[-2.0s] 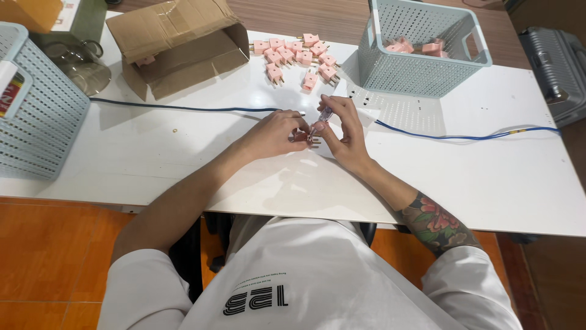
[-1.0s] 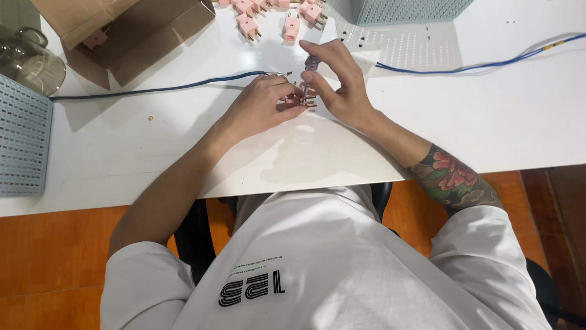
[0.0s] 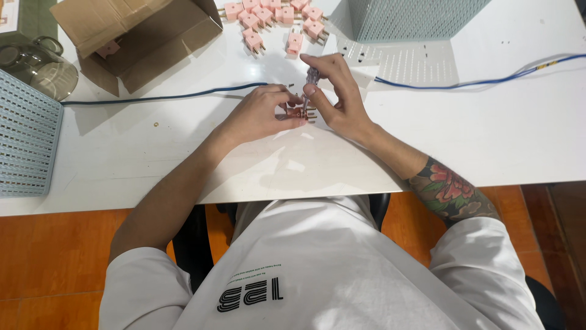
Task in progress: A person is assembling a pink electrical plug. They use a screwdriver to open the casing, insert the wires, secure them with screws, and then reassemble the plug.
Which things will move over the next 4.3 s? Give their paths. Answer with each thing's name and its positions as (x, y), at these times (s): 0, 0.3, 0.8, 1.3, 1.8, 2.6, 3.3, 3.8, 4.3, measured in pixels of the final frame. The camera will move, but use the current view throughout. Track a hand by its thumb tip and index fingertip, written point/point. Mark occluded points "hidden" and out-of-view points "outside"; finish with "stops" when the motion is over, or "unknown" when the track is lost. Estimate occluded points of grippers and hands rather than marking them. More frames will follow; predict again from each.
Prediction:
left hand: (305, 122)/(301, 108) (304, 122)/(301, 108) (303, 121)/(298, 110) (305, 123)/(301, 109) (303, 122)/(300, 110) (303, 120)/(299, 106) (311, 120)/(273, 47) (307, 123)/(302, 107) (307, 119)/(299, 109)
right hand: (309, 85)/(304, 58) (307, 87)/(303, 54) (312, 85)/(302, 54) (305, 88)/(301, 57) (317, 83)/(305, 54) (315, 80)/(312, 45) (314, 79)/(309, 54) (309, 83)/(305, 59) (306, 89)/(304, 59)

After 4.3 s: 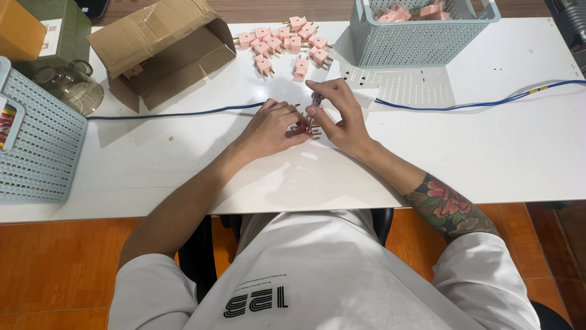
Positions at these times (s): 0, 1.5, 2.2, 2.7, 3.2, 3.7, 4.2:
clear-handled tester screwdriver: (314, 108) (334, 83) (338, 91) (334, 91) (331, 92) (321, 102) (342, 88)
left hand: (312, 135)/(305, 126) (297, 119)/(292, 109) (312, 140)/(310, 119) (309, 139)/(304, 116) (310, 141)/(306, 122) (308, 138)/(304, 123) (276, 169)/(284, 168)
right hand: (312, 107)/(311, 81) (333, 85)/(331, 58) (334, 83)/(325, 73) (331, 89)/(324, 69) (328, 91)/(328, 70) (316, 101)/(316, 83) (332, 92)/(335, 76)

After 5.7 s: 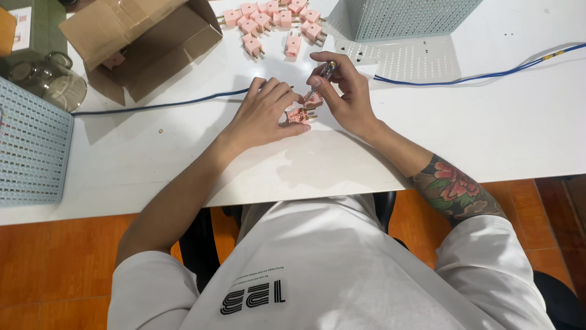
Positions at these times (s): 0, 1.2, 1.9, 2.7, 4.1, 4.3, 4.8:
clear-handled tester screwdriver: (320, 81) (309, 83) (317, 74) (306, 88) (305, 91) stops
left hand: (308, 126)/(297, 102) (305, 120)/(293, 105) (284, 97)/(275, 92) (304, 121)/(295, 103) stops
right hand: (312, 79)/(315, 59) (310, 82)/(307, 51) (319, 72)/(323, 39) (308, 86)/(309, 59) (307, 89)/(303, 67) (308, 89)/(303, 68) (302, 95)/(298, 69)

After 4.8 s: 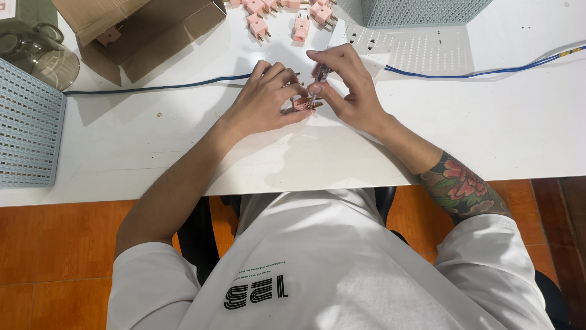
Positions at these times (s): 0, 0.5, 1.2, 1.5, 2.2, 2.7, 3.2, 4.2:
clear-handled tester screwdriver: (318, 82) (320, 80) (322, 79) (357, 37) (318, 58) (310, 60) stops
dark blue two-core cable: (175, 86) (175, 86) (175, 86) (175, 86) (173, 88) (166, 93) (164, 95) (159, 98)
left hand: (311, 111)/(304, 96) (310, 111)/(297, 98) (310, 111)/(300, 95) (308, 116)/(299, 90) (278, 67)/(277, 73) (286, 72)/(282, 84) (295, 79)/(290, 92) (305, 98)/(292, 92)
right hand: (313, 84)/(311, 56) (326, 76)/(317, 51) (322, 77)/(317, 48) (356, 33)/(365, 16) (332, 68)/(330, 59) (331, 69)/(329, 61) (308, 82)/(305, 71) (307, 81)/(309, 80)

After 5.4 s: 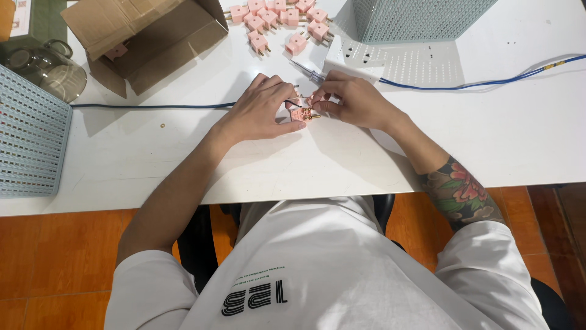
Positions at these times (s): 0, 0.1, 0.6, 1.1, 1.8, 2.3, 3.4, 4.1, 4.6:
brass plug pin: (312, 109) (312, 109) (312, 107) (305, 97) (302, 89) (302, 88) (310, 82) (305, 88) (305, 91)
left hand: (302, 125)/(288, 107) (300, 124)/(289, 109) (298, 122)/(290, 109) (293, 95)/(287, 96) (292, 90)/(285, 94) (294, 90)/(285, 89) (288, 82)/(284, 99) (292, 87)/(291, 102) (296, 89)/(300, 100)
right hand: (315, 105)/(317, 98) (314, 109)/(317, 102) (315, 112)/(318, 104) (309, 103)/(311, 97) (310, 96)/(306, 90) (310, 93)/(303, 87) (313, 89)/(311, 83) (309, 92)/(309, 85) (308, 95)/(306, 87)

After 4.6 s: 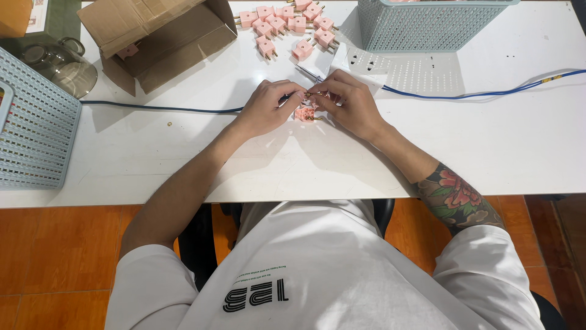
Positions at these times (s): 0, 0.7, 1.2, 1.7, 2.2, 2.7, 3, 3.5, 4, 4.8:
clear-handled tester screwdriver: (312, 76) (312, 76) (312, 76) (312, 76) (312, 76) (325, 82) (335, 66) (327, 100) (322, 105) (332, 78)
brass plug pin: (310, 93) (312, 106) (313, 110) (315, 111) stops
left hand: (302, 91)/(305, 102) (308, 111)/(306, 106) (304, 124)/(305, 104) stops
right hand: (313, 98)/(311, 90) (315, 107)/(314, 104) (318, 111)/(314, 107) (318, 111)/(316, 108) (335, 90)/(330, 82) (340, 97)/(353, 92) (342, 74)/(349, 67) (314, 104)/(317, 98) (313, 109)/(316, 106) (344, 74)/(332, 62)

